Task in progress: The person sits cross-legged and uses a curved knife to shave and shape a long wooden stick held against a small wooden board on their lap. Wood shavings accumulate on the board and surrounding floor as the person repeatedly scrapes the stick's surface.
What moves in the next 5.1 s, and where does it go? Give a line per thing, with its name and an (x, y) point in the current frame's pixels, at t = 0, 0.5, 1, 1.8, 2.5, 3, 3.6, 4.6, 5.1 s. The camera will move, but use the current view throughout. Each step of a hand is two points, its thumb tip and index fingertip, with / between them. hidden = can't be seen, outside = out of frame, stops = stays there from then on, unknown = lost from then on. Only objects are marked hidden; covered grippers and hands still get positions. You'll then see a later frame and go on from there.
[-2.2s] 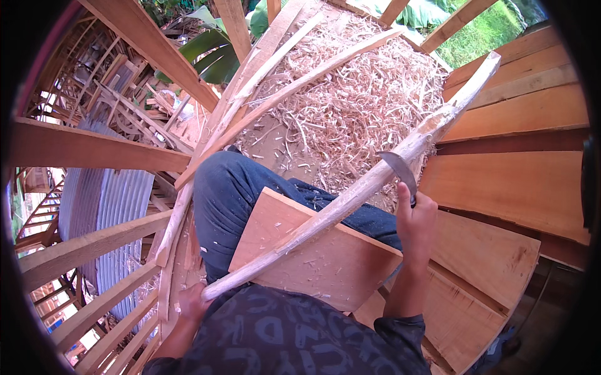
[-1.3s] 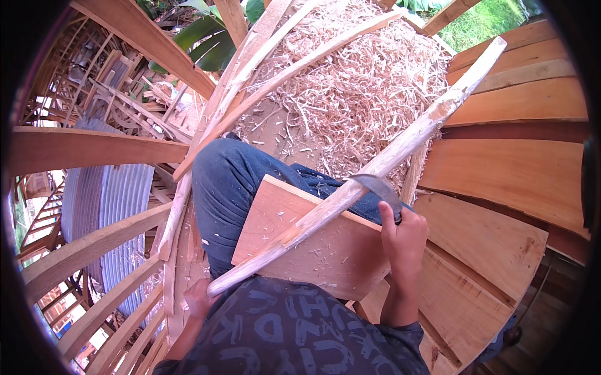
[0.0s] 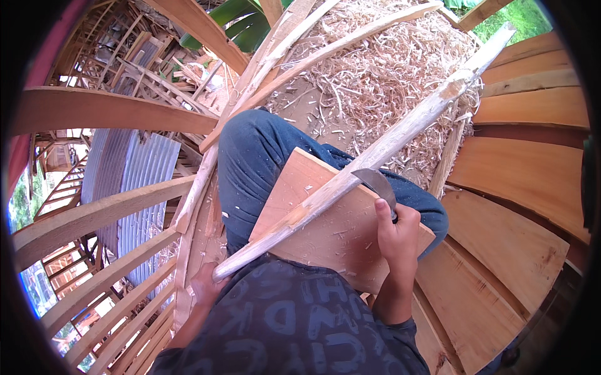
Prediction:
long pale wooden stick: (366, 164) (354, 166) (355, 162) (315, 165) (327, 164) (328, 164) (333, 162) (336, 161) (339, 160)
curved knife: (380, 185) (383, 208) (377, 215) (346, 222) (285, 235) (286, 237) (331, 199) (306, 223) (290, 221)
left hand: (230, 275)/(216, 265) (232, 285)/(226, 271) (249, 267)/(232, 256) (258, 270)/(258, 264) (263, 276)/(260, 261) (261, 275)/(260, 260) (265, 273)/(263, 260) (261, 268)/(263, 257) (258, 268)/(262, 255)
right hand: (377, 199)/(385, 219) (368, 222)/(373, 223) (366, 225)/(376, 232) (339, 235)/(356, 244) (289, 248)/(318, 253) (294, 246)/(325, 250) (324, 218)/(350, 235) (315, 232)/(343, 245) (302, 228)/(335, 241)

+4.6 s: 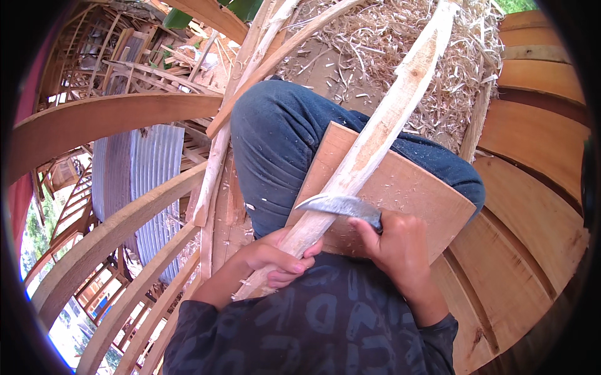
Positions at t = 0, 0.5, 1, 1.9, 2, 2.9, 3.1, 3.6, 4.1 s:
long pale wooden stick: (380, 133) (381, 132) (389, 115) (402, 104) (403, 103) (396, 112) (398, 111) (399, 108) (399, 114)
curved knife: (347, 206) (330, 208) (410, 150) (385, 158) (339, 193) (362, 183) (349, 188) (362, 174) (382, 156)
right hand: (361, 217)/(389, 227) (347, 215)/(380, 223) (395, 176)/(411, 196) (387, 181)/(405, 199) (356, 204)/(384, 216) (362, 203)/(387, 216) (352, 211)/(381, 222) (368, 194)/(391, 212) (385, 177)/(404, 198)

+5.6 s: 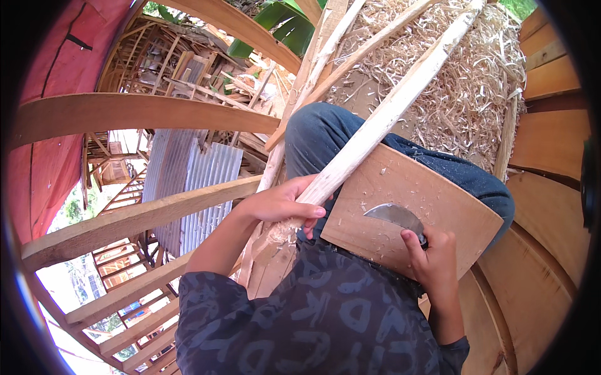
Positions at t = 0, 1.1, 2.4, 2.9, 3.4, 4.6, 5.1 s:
long pale wooden stick: (380, 124) (421, 160) (416, 174) (417, 173) (420, 167) (425, 162) (425, 161)
curved knife: (402, 217) (431, 200) (428, 227) (374, 260) (375, 253) (374, 253) (399, 255)
left hand: (325, 220)/(333, 195) (331, 294)/(376, 225) (333, 241)/(363, 228) (332, 252)/(370, 245) (328, 263)/(367, 267) (328, 282)/(360, 271) (334, 284)/(361, 268)
right hand: (400, 232)/(418, 246) (422, 221)/(439, 241) (413, 245)/(436, 259) (380, 266)/(412, 271) (370, 271)/(405, 272) (384, 260)/(418, 267) (398, 263)/(425, 271)

